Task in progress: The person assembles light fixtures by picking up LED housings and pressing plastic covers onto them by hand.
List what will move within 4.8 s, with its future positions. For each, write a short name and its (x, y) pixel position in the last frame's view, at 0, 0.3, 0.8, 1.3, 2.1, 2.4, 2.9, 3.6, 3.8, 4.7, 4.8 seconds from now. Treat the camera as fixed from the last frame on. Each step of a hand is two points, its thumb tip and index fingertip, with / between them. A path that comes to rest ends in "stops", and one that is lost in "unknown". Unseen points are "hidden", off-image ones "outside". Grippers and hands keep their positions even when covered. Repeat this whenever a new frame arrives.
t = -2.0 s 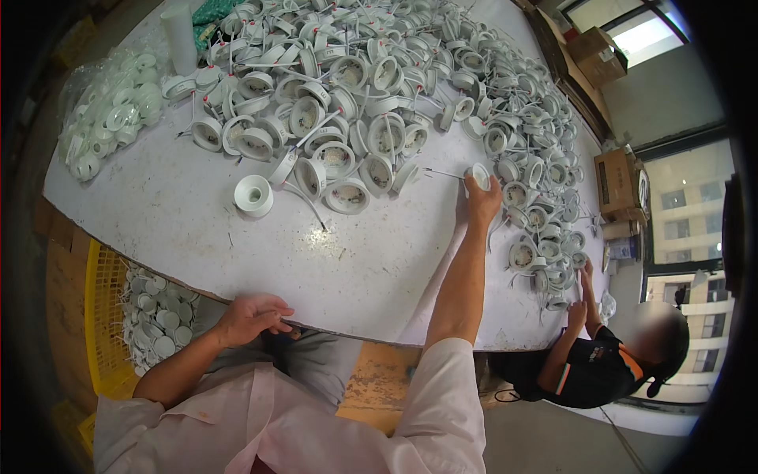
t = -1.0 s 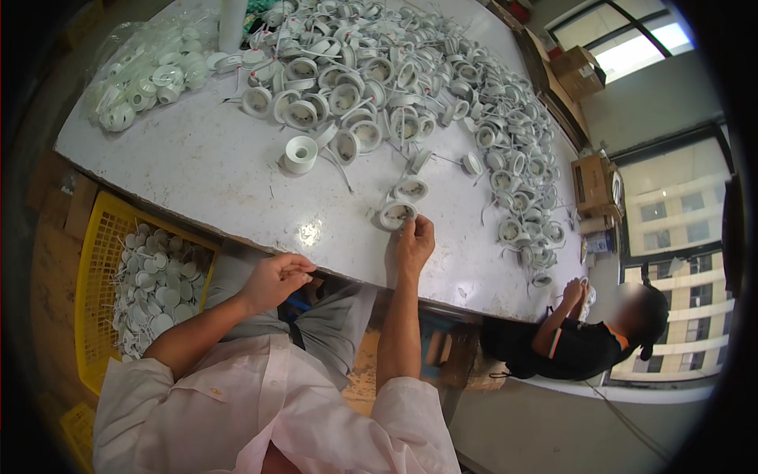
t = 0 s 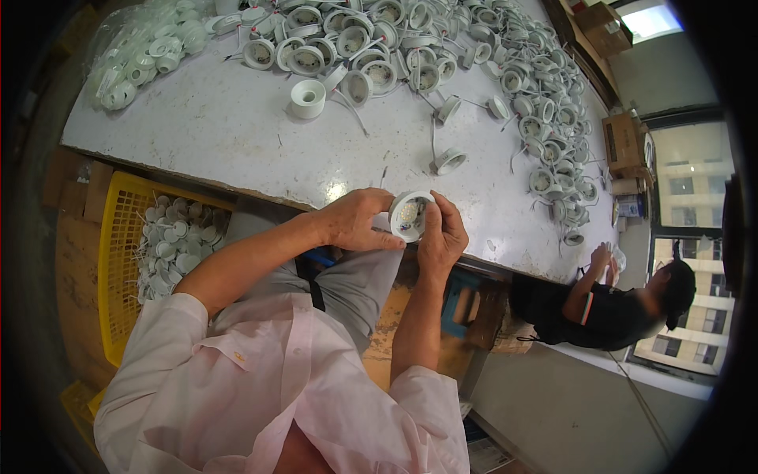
white LED housing with wire: (411, 216) (401, 207) (383, 197) (297, 178) (274, 175) (309, 175) (314, 191) (318, 200) (319, 201) (334, 202) (333, 202)
white plastic reflector cover: (308, 95) (308, 95) (308, 95) (308, 95) (325, 106) (348, 170) (319, 191) (322, 199) (324, 201) (337, 202) (336, 201)
left hand: (396, 248)/(403, 213) (391, 235)/(394, 211) (376, 218)/(383, 204) (301, 201)/(312, 185) (278, 195)/(289, 183) (307, 186)/(321, 188) (315, 198)/(324, 204) (315, 207)/(323, 201) (315, 206)/(324, 204) (328, 213)/(331, 208) (330, 216)/(333, 206)
right hand: (430, 206)/(432, 194) (412, 202)/(417, 190) (399, 199)/(405, 189) (339, 133)/(356, 110) (318, 121)/(340, 94) (344, 191)/(363, 154) (319, 218)/(336, 168) (335, 195)/(337, 185) (337, 197)/(340, 187) (350, 199)/(354, 189) (350, 199)/(354, 189)

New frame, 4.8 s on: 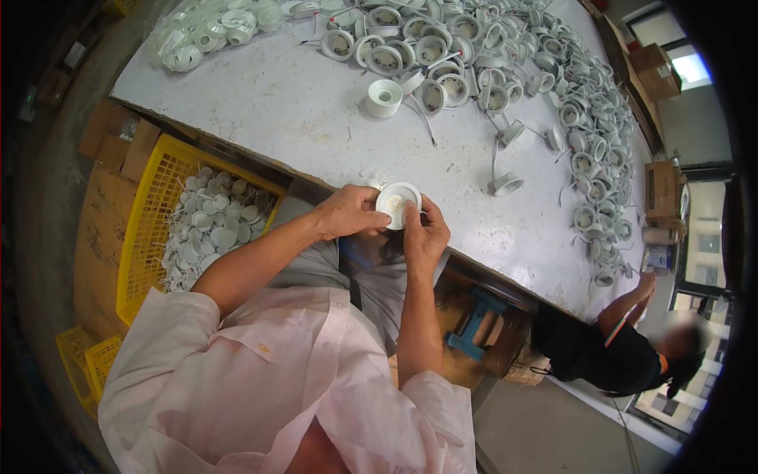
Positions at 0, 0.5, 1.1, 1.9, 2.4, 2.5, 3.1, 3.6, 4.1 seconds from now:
white LED housing with wire: (553, 139) (553, 139) (553, 139) (553, 139) (553, 139) (553, 139) (574, 143) (577, 149) (568, 151)
white LED housing with wire: (398, 204) (410, 206) (484, 229) (559, 183) (558, 161) (560, 156) hidden hidden hidden
white plastic reflector cover: (398, 204) (407, 207) (480, 230) (559, 183) (558, 161) (559, 156) hidden hidden hidden
left hand: (389, 217)/(391, 207) (396, 218)/(400, 213) (422, 233)/(424, 230) (428, 217)/(430, 215) (425, 220)/(430, 218) (425, 221)/(431, 220) (419, 227)/(427, 223) stops
right hand: (410, 204)/(415, 195) (391, 230)/(429, 189) (453, 242)/(496, 219) (548, 184)/(563, 189) (544, 158)/(567, 164) (543, 150)/(567, 149) (554, 145)/(559, 136) (563, 155)/(568, 144) (555, 153)/(563, 142)

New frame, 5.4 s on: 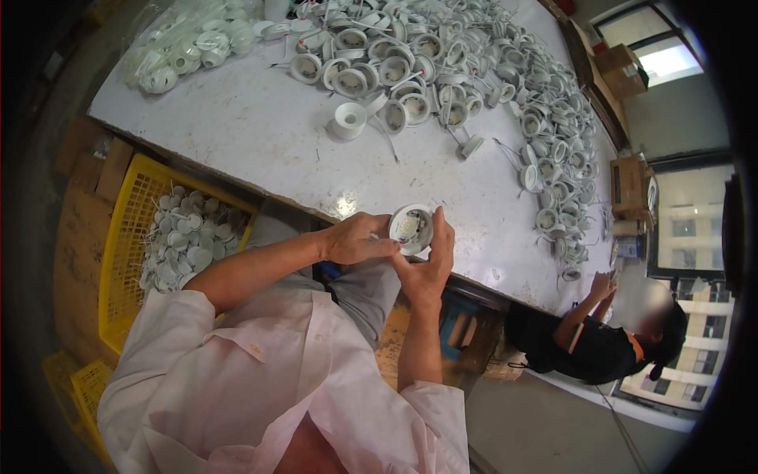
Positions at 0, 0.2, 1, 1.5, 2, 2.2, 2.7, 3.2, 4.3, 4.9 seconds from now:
white LED housing with wire: (411, 229) (398, 220) (356, 199) (305, 192) (314, 187) (311, 185) (320, 184) (324, 195) (334, 205) (333, 207)
white plastic reflector cover: (349, 116) (349, 116) (349, 116) (348, 120) (356, 116) (357, 119) (337, 184) (325, 195) (334, 204) (333, 207)
left hand: (399, 247)/(402, 235) (386, 236)/(397, 230) (348, 217)/(355, 203) (301, 212)/(308, 206) (309, 204)/(316, 199) (307, 201)/(315, 195) (319, 195)/(326, 192) (322, 202)/(327, 199) (326, 212)/(331, 206) (326, 217)/(331, 208)
right hand: (393, 247)/(440, 210) (383, 250)/(426, 210) (378, 199)/(387, 188) (338, 134)/(361, 110) (350, 128)/(368, 105) (354, 131)/(370, 107) (340, 204)/(352, 170) (348, 203)/(358, 175) (346, 203)/(349, 195) (346, 205)/(352, 195)

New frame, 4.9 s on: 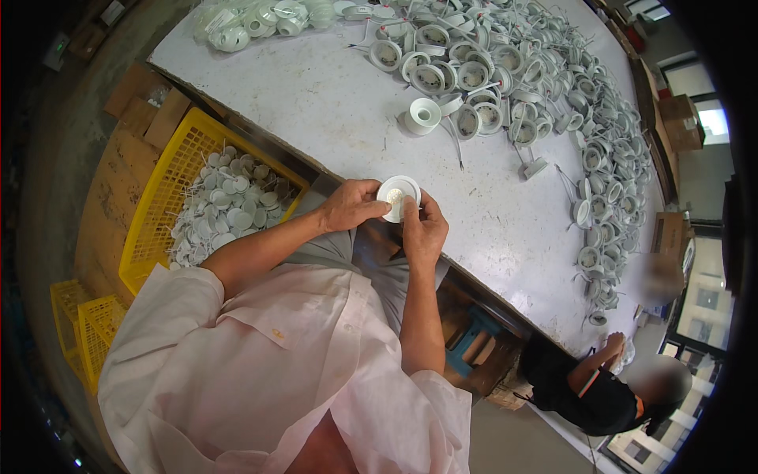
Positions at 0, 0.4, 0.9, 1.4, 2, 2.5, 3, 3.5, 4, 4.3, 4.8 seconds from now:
white LED housing with wire: (398, 198) (408, 205) (512, 236) (572, 239) stops
white LED housing with wire: (534, 169) (534, 169) (534, 169) (534, 169) (538, 176) (504, 234) (452, 222) (441, 207) (413, 191) (377, 176) (370, 168)
white plastic reflector cover: (398, 198) (408, 205) (512, 236) (572, 239) stops
left hand: (386, 207)/(392, 199) (392, 217)/(401, 209) (417, 218)/(418, 216) (406, 214)/(409, 213) (403, 222)/(407, 221) (458, 256)/(479, 218) (431, 244)/(439, 217) (423, 217)/(433, 208) (400, 207)/(409, 195) (368, 193)/(378, 184) (363, 186)/(372, 174)
right hand: (408, 199)/(415, 190) (394, 226)/(424, 189) (495, 240)/(519, 231) (560, 235)/(572, 242) (516, 176)/(546, 169) (474, 230)/(520, 223) (444, 234)/(474, 208) (448, 215)/(460, 200) (428, 191)/(435, 181) (429, 134)/(454, 114) (421, 127)/(445, 106)

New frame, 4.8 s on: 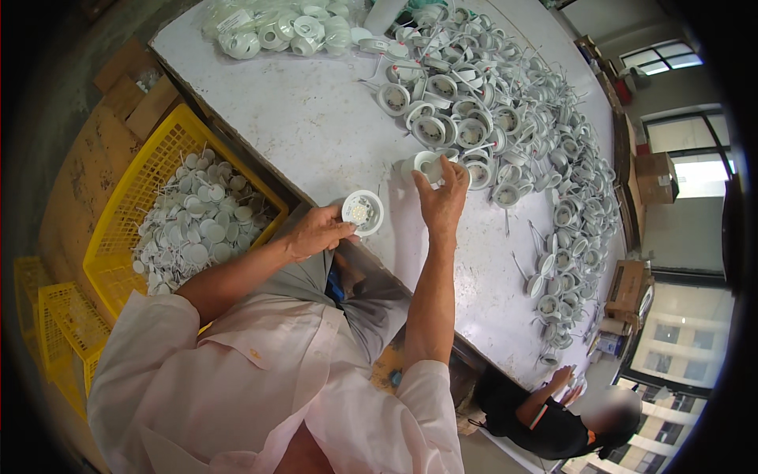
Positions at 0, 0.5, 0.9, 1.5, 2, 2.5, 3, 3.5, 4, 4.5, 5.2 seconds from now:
white LED housing with wire: (362, 212) (377, 219) (380, 229) (378, 236) (387, 241) (458, 279) (522, 311) stops
white LED housing with wire: (541, 181) (541, 181) (541, 181) (541, 181) (541, 181) (541, 181) (541, 181) (541, 181) (528, 203) (501, 243) (398, 258)
white plastic reflector cover: (430, 167) (387, 224) (381, 230) (379, 237) (388, 242) (460, 280) (522, 311) stops
left hand: (353, 228)/(361, 216) (371, 228)/(375, 226) (375, 236)/(377, 234) (367, 239)/(371, 232) (377, 245)/(378, 241) (396, 263)/(395, 257) (386, 256)/(389, 254) (379, 254)/(381, 254) (403, 259)/(401, 261) (418, 276)/(428, 234) (381, 275)/(389, 253)
right hand: (415, 178)/(441, 160) (380, 241)/(403, 206) (381, 248)/(405, 215) (389, 235)/(391, 227) (387, 252)/(410, 233) (448, 288)/(473, 278) (515, 308)/(529, 312) (533, 216)/(540, 217) (553, 202)/(550, 205) (497, 267)/(501, 263) (402, 255)/(409, 241)

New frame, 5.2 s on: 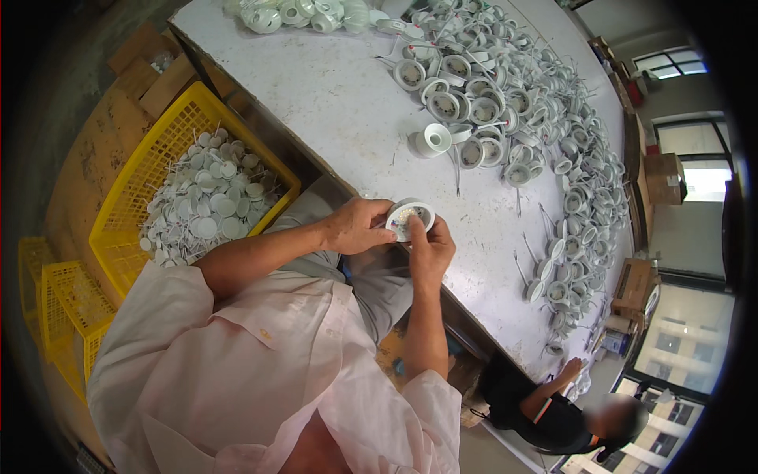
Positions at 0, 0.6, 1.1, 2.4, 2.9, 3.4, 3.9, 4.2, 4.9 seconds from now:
white LED housing with wire: (410, 219) (374, 188) (370, 186) (391, 206) (387, 205) (398, 206) (423, 223) (452, 230) (489, 233)
white plastic reflector cover: (437, 139) (437, 139) (438, 138) (393, 205) (388, 204) (400, 206) (428, 223) (457, 230) (494, 232)
left hand: (391, 239)/(400, 219) (367, 204)/(374, 194) (361, 201)/(369, 186) (381, 210)/(384, 206) (377, 208)/(381, 204) (385, 217)/(387, 213) (409, 228)/(411, 226) (436, 234)/(435, 235) (447, 232)/(444, 230)
right hand: (413, 221)/(420, 208) (417, 176)/(438, 162) (425, 150)/(450, 134) (403, 207)/(407, 195) (399, 204)/(404, 198) (405, 216)/(423, 202) (416, 237)/(442, 209) (439, 248)/(472, 215) (479, 246)/(501, 220)

